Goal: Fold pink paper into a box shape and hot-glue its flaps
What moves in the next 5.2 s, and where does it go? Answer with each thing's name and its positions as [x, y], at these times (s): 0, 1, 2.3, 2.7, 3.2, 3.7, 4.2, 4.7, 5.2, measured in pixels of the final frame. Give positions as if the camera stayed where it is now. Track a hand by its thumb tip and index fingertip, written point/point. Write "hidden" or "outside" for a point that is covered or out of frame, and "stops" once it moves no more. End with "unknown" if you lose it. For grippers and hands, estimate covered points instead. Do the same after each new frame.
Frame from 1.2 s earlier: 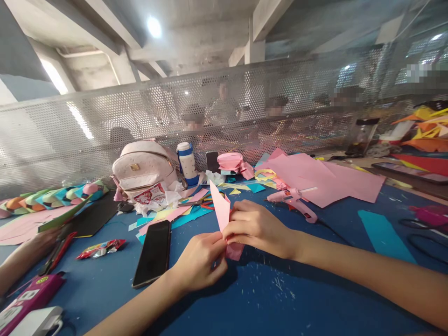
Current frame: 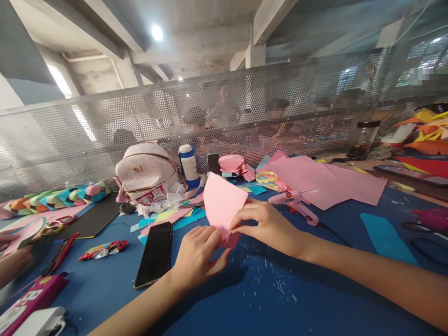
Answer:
folded pink paper box: [225, 211] [223, 216] [219, 215] [226, 219] [225, 220] [221, 220] [221, 218] [224, 210] [219, 206]
left hand: [227, 246]/[220, 251] [222, 242]/[218, 252] [228, 243]/[223, 250] [224, 241]/[220, 251] [225, 241]/[221, 247] [235, 260]/[223, 247] [229, 247]/[223, 244] [222, 233]/[216, 232] [227, 231]/[224, 224]
right hand: [233, 230]/[232, 233] [231, 231]/[227, 230] [228, 234]/[228, 237] [228, 235]/[226, 237] [229, 226]/[228, 231] [231, 228]/[231, 232] [230, 225]/[233, 228] [234, 212]/[236, 214] [229, 223]/[227, 224]

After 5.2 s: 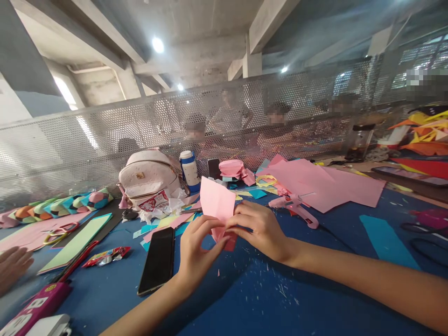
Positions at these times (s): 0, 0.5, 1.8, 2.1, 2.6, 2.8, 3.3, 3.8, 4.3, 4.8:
folded pink paper box: [219, 211] [229, 219] [233, 222] [234, 221] [233, 220] [234, 219] [233, 219] [231, 231] [233, 231] [231, 236]
left hand: [227, 235]/[225, 228] [217, 232]/[218, 236] [220, 241]/[218, 244] [220, 241]/[219, 244] [221, 238]/[219, 241] [222, 240]/[221, 243] [221, 237]/[222, 241] [219, 239]/[218, 243] [213, 231]/[213, 232] [211, 228]/[202, 224]
right hand: [229, 226]/[227, 227] [237, 232]/[231, 227] unknown

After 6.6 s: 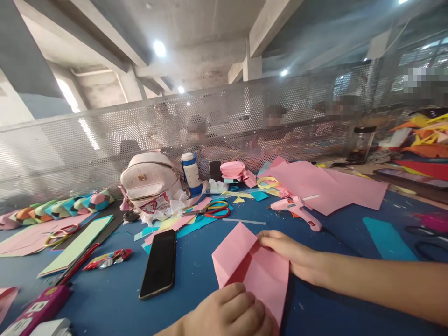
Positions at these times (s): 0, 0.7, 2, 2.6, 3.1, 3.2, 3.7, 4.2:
folded pink paper box: [252, 273] [245, 271] [234, 262] [239, 262] [242, 262] [244, 262] [233, 266] [226, 253]
left hand: [260, 316]/[265, 312] [239, 281]/[247, 270] [236, 270]/[251, 250] unknown

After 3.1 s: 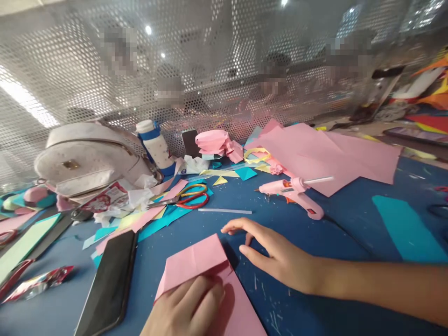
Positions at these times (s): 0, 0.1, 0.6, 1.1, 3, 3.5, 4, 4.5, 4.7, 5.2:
folded pink paper box: [211, 304] [212, 305] [191, 323] [185, 290] [196, 296] [192, 279] [189, 303] [181, 309] [179, 314] [171, 330]
right hand: [245, 247]/[227, 232] [243, 261]/[219, 238] [225, 262]/[213, 257] [207, 250]/[189, 223] [226, 251]/[231, 240] [226, 233]/[226, 236] [217, 254]/[219, 251] [211, 265]/[215, 263] [208, 272]/[213, 265] [207, 299]/[205, 278]

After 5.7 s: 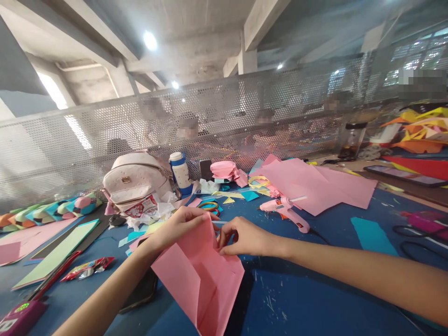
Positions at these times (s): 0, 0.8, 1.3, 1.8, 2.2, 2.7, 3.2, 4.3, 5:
folded pink paper box: [202, 271] [200, 271] [198, 269] [193, 271] [193, 273] [204, 261] [205, 249] [210, 257] [210, 257]
left hand: [211, 215]/[218, 226] [198, 234]/[186, 240] [194, 232]/[181, 234] [197, 226]/[184, 235] [199, 228]/[192, 239] [176, 192]/[196, 203] [202, 220]/[205, 219] stops
right hand: [222, 253]/[220, 253] [225, 255]/[222, 256] [222, 258]/[217, 261] [213, 261]/[212, 258] [201, 249]/[208, 248] [210, 239]/[217, 236] [212, 233]/[215, 220] [201, 221]/[204, 214] [201, 219]/[205, 218]

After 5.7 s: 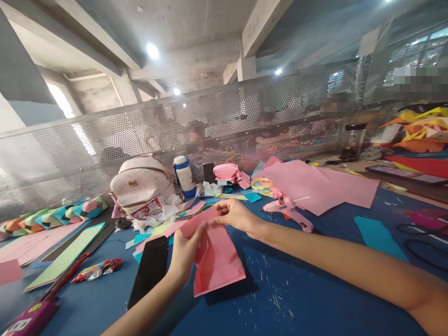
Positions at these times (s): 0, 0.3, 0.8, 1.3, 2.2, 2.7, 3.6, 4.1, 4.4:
folded pink paper box: [214, 252] [213, 252] [215, 252] [210, 247] [217, 252] [218, 251] [226, 268] stops
left hand: [207, 222]/[200, 240] [206, 221]/[204, 233] [209, 223]/[205, 235] [204, 221]/[200, 231] [207, 223]/[205, 231] [208, 223]/[209, 230] [215, 229]/[219, 224] [215, 229]/[220, 232] [216, 229]/[218, 242]
right hand: [207, 224]/[213, 217] [208, 223]/[209, 219] [208, 223]/[208, 219] [210, 218]/[214, 217] [211, 210]/[212, 211] [210, 209]/[213, 213] [214, 223]/[213, 221] stops

